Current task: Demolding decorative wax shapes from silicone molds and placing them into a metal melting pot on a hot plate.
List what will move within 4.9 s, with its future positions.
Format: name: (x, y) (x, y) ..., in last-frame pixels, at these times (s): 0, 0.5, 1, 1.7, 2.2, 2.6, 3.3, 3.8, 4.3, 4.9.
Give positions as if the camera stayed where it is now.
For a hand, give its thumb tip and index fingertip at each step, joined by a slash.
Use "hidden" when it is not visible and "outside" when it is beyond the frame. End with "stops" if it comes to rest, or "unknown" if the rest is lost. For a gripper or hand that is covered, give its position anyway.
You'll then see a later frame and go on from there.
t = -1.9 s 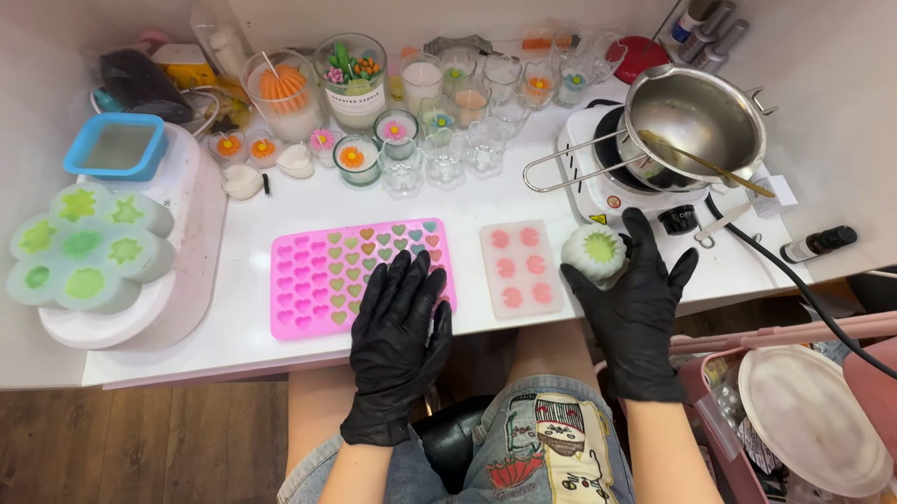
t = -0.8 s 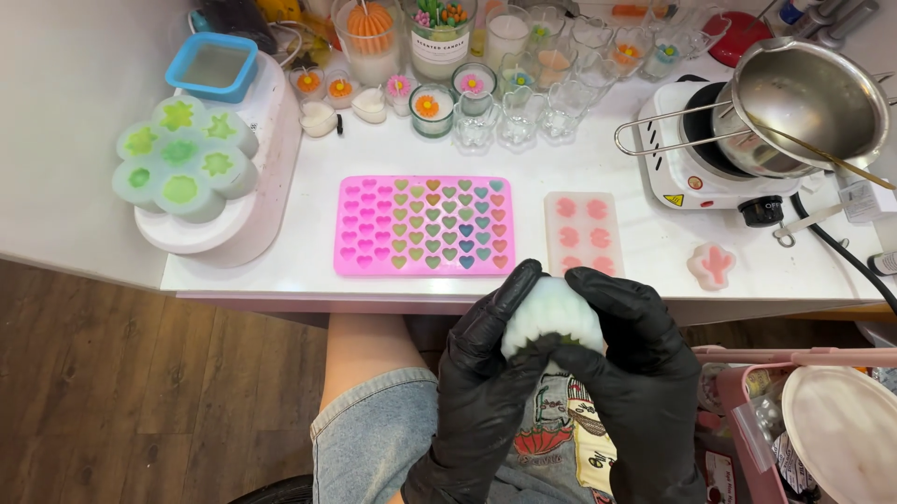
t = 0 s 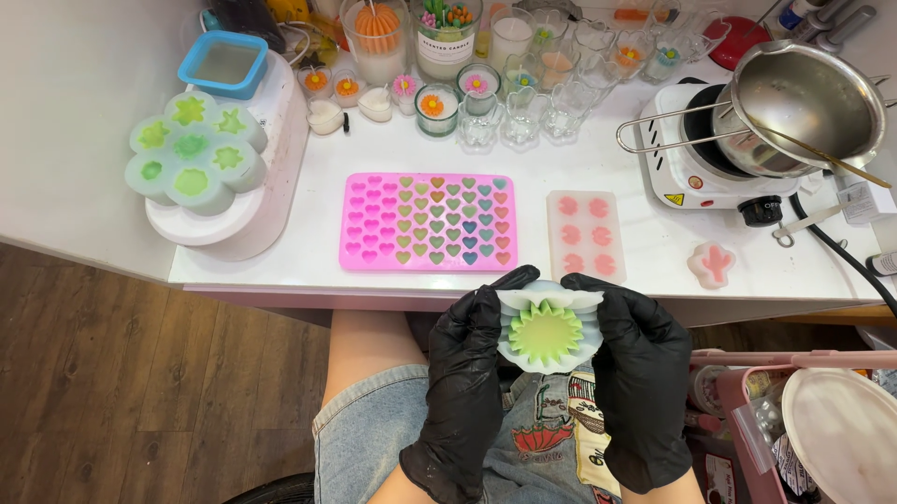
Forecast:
round white ribbed silicone mold: (548, 326) (536, 316) (515, 318) (515, 313) (530, 310) (528, 313) (524, 324) (509, 323) (498, 329) (493, 339)
green ribbed wax cactus: (545, 333) (536, 333) (511, 338) (513, 337) (546, 329) (570, 345) (595, 325) (568, 332) (547, 455) (667, 397)
left hand: (486, 303)/(517, 283) (471, 298)/(507, 283) (454, 298)/(493, 288) (454, 299)/(488, 291) (463, 299)/(502, 284) (467, 295)/(491, 286) (474, 297)/(515, 289) (467, 295)/(491, 275) (446, 306)/(490, 282) (489, 338)/(483, 299)
right hand: (609, 298)/(588, 281) (592, 299)/(585, 296) (547, 330)/(549, 297) (551, 327)/(535, 315) (540, 345)/(549, 305) (561, 349)/(565, 316) (601, 337)/(576, 311) (578, 333)/(552, 312) (540, 464)/(519, 406) (659, 377)/(639, 349)

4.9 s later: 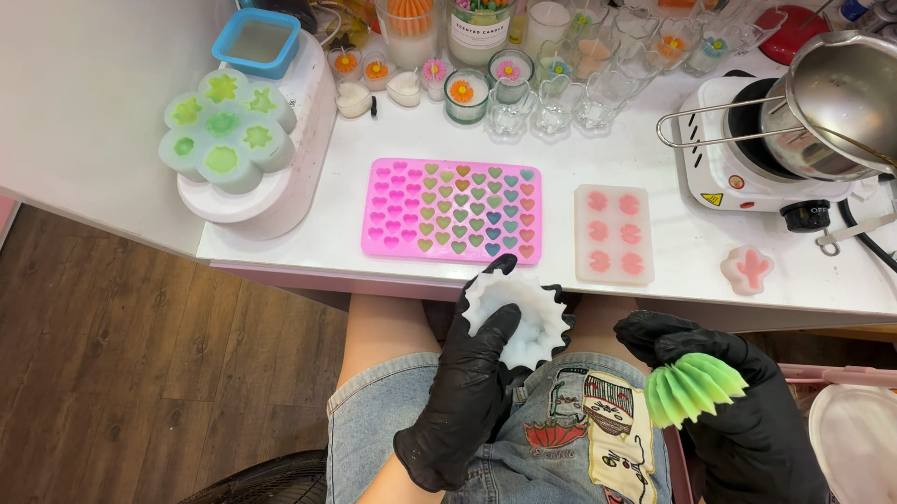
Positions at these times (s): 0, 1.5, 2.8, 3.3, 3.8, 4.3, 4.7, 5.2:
round white ribbed silicone mold: (516, 318) (473, 311) (483, 292) (549, 321) (578, 325) (610, 216) (631, 140) (631, 140)
green ribbed wax cactus: (694, 388) (588, 292) (426, 127) stops
small white cactus silicone mold: (747, 269) (747, 269) (747, 269) (747, 269) (747, 269) (747, 269) (749, 261) (650, 314)
pink wax cactus: (751, 267) (751, 267) (751, 267) (751, 267) (751, 267) (751, 267) (752, 261) (650, 315)
left hand: (512, 316)/(507, 278) (446, 328)/(462, 315) (476, 305)/(445, 270) (504, 301)/(545, 303) (575, 333)/(578, 305) (645, 154)/(640, 100) (641, 164)/(659, 99) (650, 287)/(654, 276)
right hand: (687, 367)/(666, 338) (600, 289)/(598, 269) (485, 305)/(492, 269) (593, 289)/(567, 289) (616, 305)/(598, 295) (829, 268)/(834, 251) (726, 267)/(792, 235) (641, 351)/(712, 257)

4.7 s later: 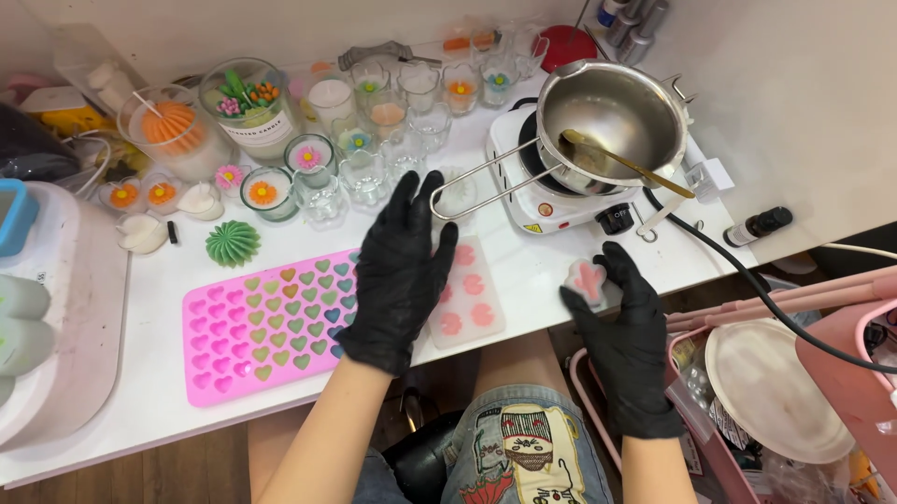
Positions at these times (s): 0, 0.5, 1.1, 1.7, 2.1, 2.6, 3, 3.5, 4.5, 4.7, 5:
small white cactus silicone mold: (586, 283) (490, 399) (467, 433) (464, 444) (462, 440) (461, 435) (451, 430) (470, 381) (504, 335) (502, 334) (487, 338)
pink wax cactus: (587, 283) (488, 403) (466, 435) (461, 448) (455, 441) (443, 426) (438, 416) (375, 406) (272, 248) (277, 251) (282, 248)
left hand: (448, 234)/(434, 174) (470, 384)/(478, 363) (401, 459)/(414, 424) outside/(390, 447) (392, 469)/(379, 435) (430, 486)/(419, 435) (399, 467)/(392, 434) (334, 417)/(370, 400) (273, 256)/(267, 257) (282, 255)/(273, 268) (347, 296)/(350, 290)
right hand: (567, 297)/(607, 253) (484, 454)/(516, 335) (514, 439)/(506, 414) (510, 450)/(488, 427) (507, 455)/(505, 416) (494, 461)/(498, 421) (481, 446)/(484, 418) (492, 403)/(489, 393) (530, 357)/(526, 343) (527, 357)/(523, 343) (510, 357)/(500, 357)

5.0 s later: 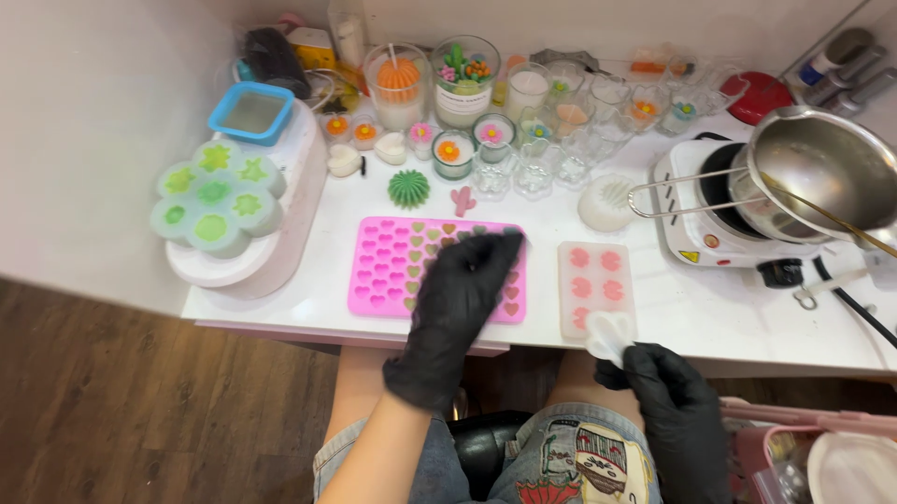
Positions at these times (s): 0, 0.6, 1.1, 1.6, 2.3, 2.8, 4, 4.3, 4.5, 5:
small white cactus silicone mold: (610, 336) (564, 235) (549, 200) stops
translucent six-flower silicone mold: (596, 291) (596, 291) (596, 291) (601, 284) (586, 394) (576, 392) (493, 363) (496, 360) (500, 351) (513, 358)
pink wax flower: (579, 256) (579, 256) (579, 256) (574, 252) (576, 356) (573, 364) (492, 205) stops
pink wax flower: (611, 260) (611, 260) (611, 260) (604, 251) hidden hidden (509, 320) (511, 317) (516, 309) (531, 321)
pink wax flower: (612, 290) (612, 290) (612, 290) (616, 278) (614, 400) (602, 391) (514, 361) (517, 357) (522, 347) hidden
pink wax flower: (580, 287) (580, 287) (580, 287) (587, 281) (567, 403) hidden (474, 365) (476, 362) (484, 356) (495, 367)
left hand: (514, 248)/(509, 245) (567, 236)/(558, 209) (542, 190)/(543, 177) (549, 304)/(546, 291) (548, 367)/(549, 350) (535, 371)/(539, 351) (443, 339)/(455, 326) (446, 337)/(458, 325) (454, 330)/(466, 322) (468, 352)/(468, 325)
right hand: (634, 360)/(619, 358) (619, 351)/(629, 318) (567, 335)/(641, 284) (583, 320)/(667, 263) (579, 408)/(623, 343) (560, 400)/(597, 338) (499, 196)/(502, 195) (529, 202)/(535, 197) (540, 287)/(548, 258) (522, 353)/(540, 294)

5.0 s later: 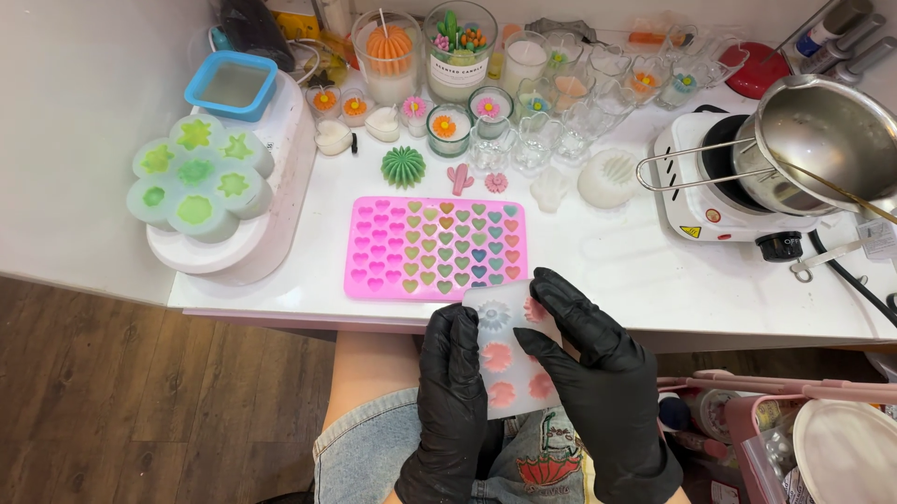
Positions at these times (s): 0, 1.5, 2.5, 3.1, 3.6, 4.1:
translucent six-flower silicone mold: (514, 347) (489, 350) (485, 322) (464, 312) (456, 307) (456, 304)
pink wax flower: (534, 309) (520, 187) stops
pink wax flower: hidden (511, 350) (521, 318) (499, 300) (497, 279) hidden
pink wax flower: (496, 357) (464, 355) (480, 340) (462, 328) (450, 325) (446, 322)
left hand: (467, 342)/(467, 314) (432, 357)/(428, 317) (444, 332)/(447, 310) (424, 322)/(433, 309) (415, 321)/(421, 309) (410, 322)/(417, 309)
right hand: (526, 343)/(545, 282) (529, 186)/(528, 174) (503, 341)/(530, 285) (489, 307)/(496, 270) (502, 291)/(515, 257) (558, 214)/(569, 194)

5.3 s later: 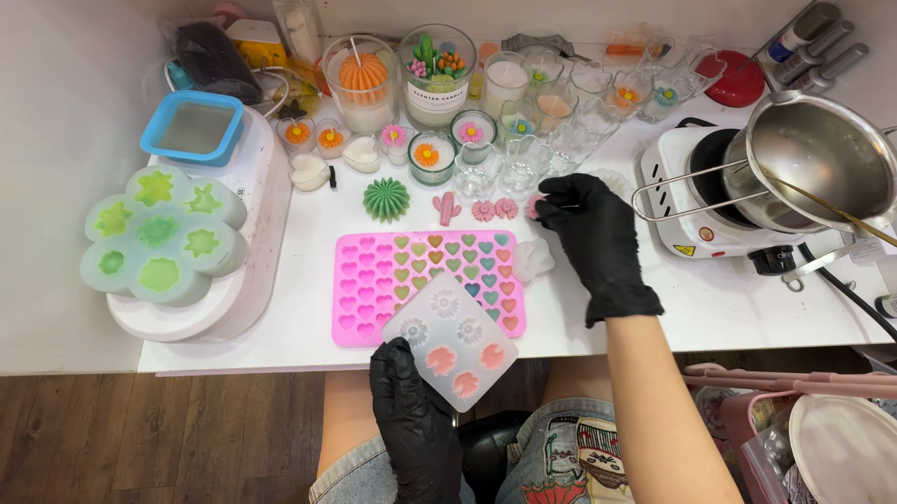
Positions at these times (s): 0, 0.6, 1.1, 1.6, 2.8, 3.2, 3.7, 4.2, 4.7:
round white ribbed silicone mold: (611, 186) (594, 203) (620, 281) (757, 304) (762, 304) (767, 328) stops
small white cactus silicone mold: (533, 259) (533, 259) (533, 259) (533, 259) (533, 259) (533, 259) (658, 313) (683, 317) (683, 317)
translucent six-flower silicone mold: (450, 340) (457, 343) (469, 352) (494, 352) (555, 373) (552, 375) (556, 359) (566, 357) (558, 352)
pink wax flower: (440, 360) (443, 359) (454, 369) (478, 365) (537, 377) (534, 378) (540, 364) (560, 367) (559, 378)
left hand: (405, 362)/(408, 341) (404, 367)/(414, 342) (419, 355)/(427, 331) (470, 351)/(457, 326) (522, 368)/(515, 337) (519, 372)/(516, 341) (516, 378)/(521, 349) (521, 379)/(531, 360) (521, 373)/(546, 356)
right hand: (543, 208)/(550, 188) (564, 221)/(581, 189) (608, 314)/(629, 289) (707, 316)/(756, 284) (707, 306)/(788, 290) (703, 324)/(799, 305) (630, 318)/(664, 276) (565, 405)/(592, 342) (555, 400)/(577, 344)

